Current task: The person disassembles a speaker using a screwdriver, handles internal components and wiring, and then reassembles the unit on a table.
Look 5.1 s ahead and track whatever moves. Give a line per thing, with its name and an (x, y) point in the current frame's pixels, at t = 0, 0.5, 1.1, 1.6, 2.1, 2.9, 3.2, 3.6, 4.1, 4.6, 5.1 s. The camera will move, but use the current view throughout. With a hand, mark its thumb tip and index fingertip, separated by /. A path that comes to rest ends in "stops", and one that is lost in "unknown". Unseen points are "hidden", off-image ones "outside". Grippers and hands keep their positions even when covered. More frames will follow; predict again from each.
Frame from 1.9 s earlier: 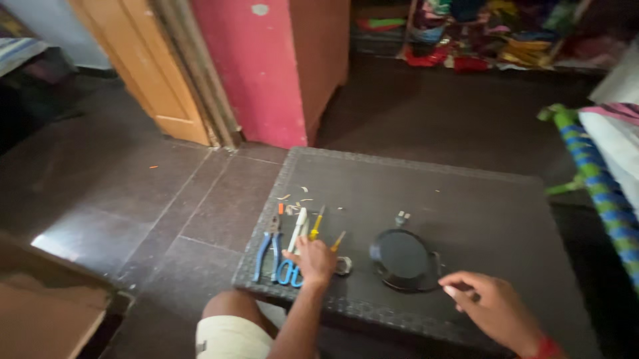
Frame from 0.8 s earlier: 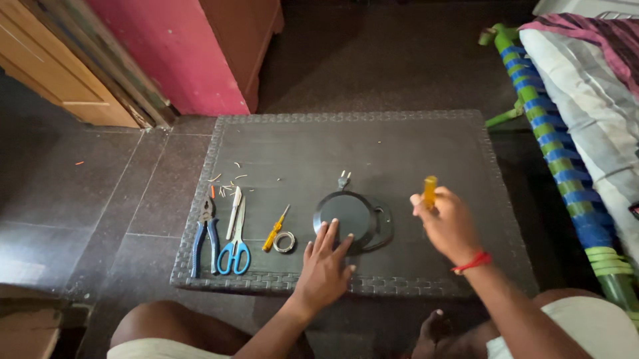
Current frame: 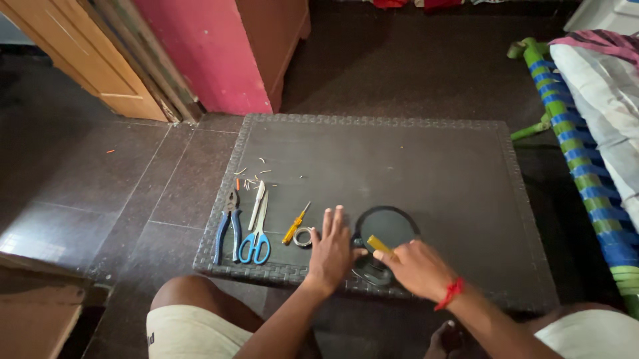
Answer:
round black speaker with plug: (385, 235) (402, 253) (409, 255) (408, 256) (402, 258) (411, 253) stops
long yellow screwdriver: (382, 247) (430, 227) (420, 231) (408, 226) (387, 233) (376, 237) (368, 234) (373, 233) (380, 230) (370, 238) (370, 240)
left hand: (364, 252)/(350, 230) (362, 253)/(346, 238) (368, 261)/(360, 258) (371, 257)/(362, 245) (371, 256)/(360, 274) (370, 260)/(362, 270) (368, 259)/(362, 269) (374, 260)/(363, 272) (373, 258)/(363, 274) (372, 259)/(362, 275) (372, 259)/(365, 279)
right hand: (379, 254)/(402, 271) (435, 208)/(421, 209) (429, 218)/(424, 220) (415, 216)/(415, 204) (385, 227)/(387, 219) (364, 238)/(375, 234) (362, 237)/(361, 233) (370, 233)/(357, 210) (380, 225)/(374, 205) (370, 225)/(356, 217) (364, 230)/(354, 222)

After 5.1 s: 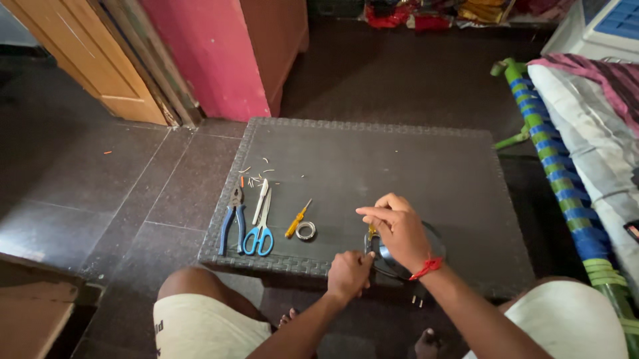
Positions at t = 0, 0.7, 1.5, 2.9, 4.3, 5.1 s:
long yellow screwdriver: (373, 228) (375, 227) (374, 231) (376, 225) (376, 226) (402, 216)
left hand: (373, 252)/(367, 272) (374, 254)/(367, 271) (373, 255)/(362, 266) (371, 252)/(363, 279) (367, 247)/(362, 240) (365, 245)/(364, 245)
right hand: (368, 219)/(359, 211) (383, 219)/(365, 207) (374, 224)/(367, 211) (384, 217)/(372, 200) (382, 219)/(372, 204) (415, 203)/(408, 191)

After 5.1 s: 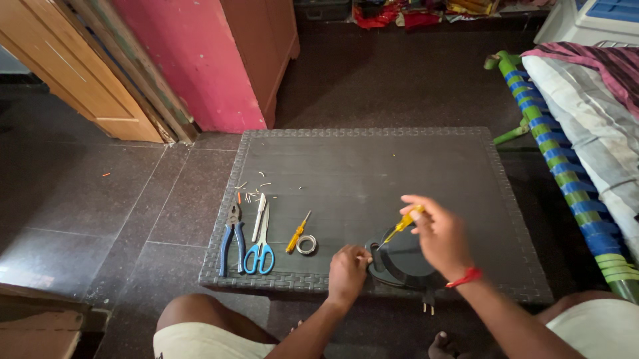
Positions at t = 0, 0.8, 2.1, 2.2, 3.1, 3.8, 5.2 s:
round black speaker with plug: (412, 256) (412, 256) (412, 256) (412, 256) (402, 248) (395, 244) (401, 248)
long yellow screwdriver: (401, 225) (433, 216) (456, 237) (474, 245) (437, 227) (418, 221) (335, 243)
short amber screwdriver: (298, 233) (298, 233) (298, 233) (298, 233) (298, 233) (298, 233) (414, 232)
left hand: (367, 256)/(366, 256) (306, 222)/(304, 223) (354, 292)/(355, 278) (360, 285)/(360, 275) (373, 273)/(368, 269) (382, 277)/(370, 274) (355, 272)/(353, 245)
right hand: (414, 211)/(405, 199) (462, 196)/(454, 189) (477, 200)/(464, 203) (477, 205)/(462, 210) (417, 240)/(426, 221) (417, 228)/(413, 212) (416, 225)/(413, 221)

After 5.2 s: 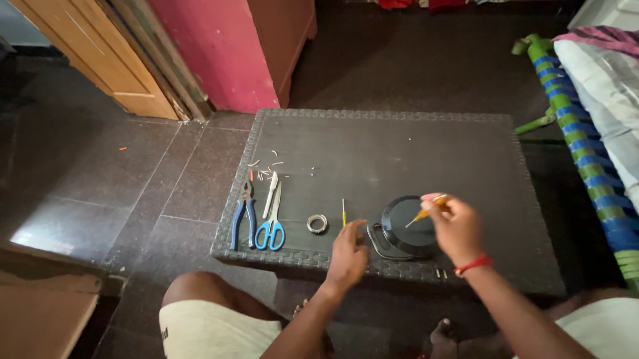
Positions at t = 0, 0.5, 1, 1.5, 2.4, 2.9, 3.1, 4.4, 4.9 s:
short amber screwdriver: (424, 212) (431, 223) (405, 221) (398, 223) (393, 224) stops
left hand: (363, 247)/(362, 220) (392, 237)/(382, 231) (392, 249)/(381, 238) stops
right hand: (427, 204)/(425, 200) (441, 213)/(433, 211) (402, 218)/(404, 211) (392, 219)/(394, 204) (402, 215)/(386, 202) (392, 220)/(382, 202) (392, 224)/(374, 210) (401, 219)/(389, 205) (392, 227)/(384, 213)

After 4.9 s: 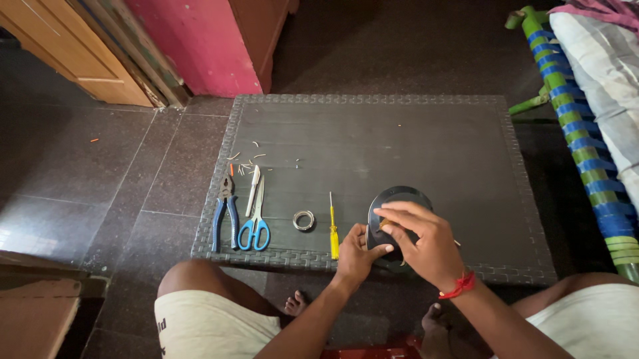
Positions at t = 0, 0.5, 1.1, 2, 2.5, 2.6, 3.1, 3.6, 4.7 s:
right hand: (387, 227)/(378, 212) (394, 219)/(382, 204) (384, 221)/(378, 207) (392, 209)/(385, 198) (396, 214)/(388, 199) (395, 216)/(385, 200) (389, 219)/(384, 206) (393, 211)/(386, 200) (390, 217)/(383, 206)

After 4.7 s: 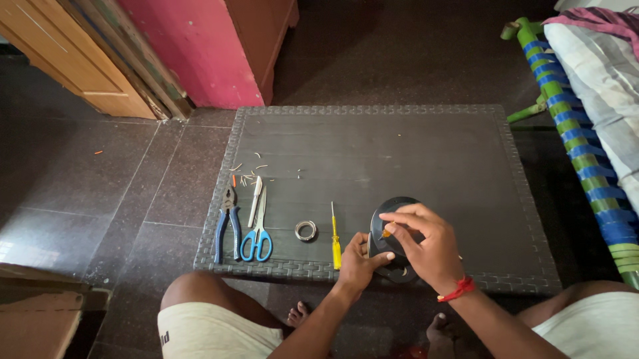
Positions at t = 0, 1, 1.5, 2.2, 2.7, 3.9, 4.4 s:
round black speaker with plug: (402, 232) (402, 232) (402, 232) (408, 232) (408, 241) (401, 247) (399, 249)
short amber screwdriver: (386, 232) (389, 225) (389, 225) (478, 198) hidden (384, 223) (378, 227)
left hand: (391, 254)/(381, 240) (391, 254)/(380, 241) (391, 254)/(380, 239) (388, 254)/(378, 238) (388, 242)/(389, 224) (390, 250)/(387, 228) (390, 248)/(388, 230)
right hand: (390, 226)/(383, 216) (399, 219)/(387, 204) (395, 223)/(385, 206) (465, 192)/(459, 181) (422, 228)/(420, 221) (388, 219)/(376, 205) (384, 226)/(369, 213)

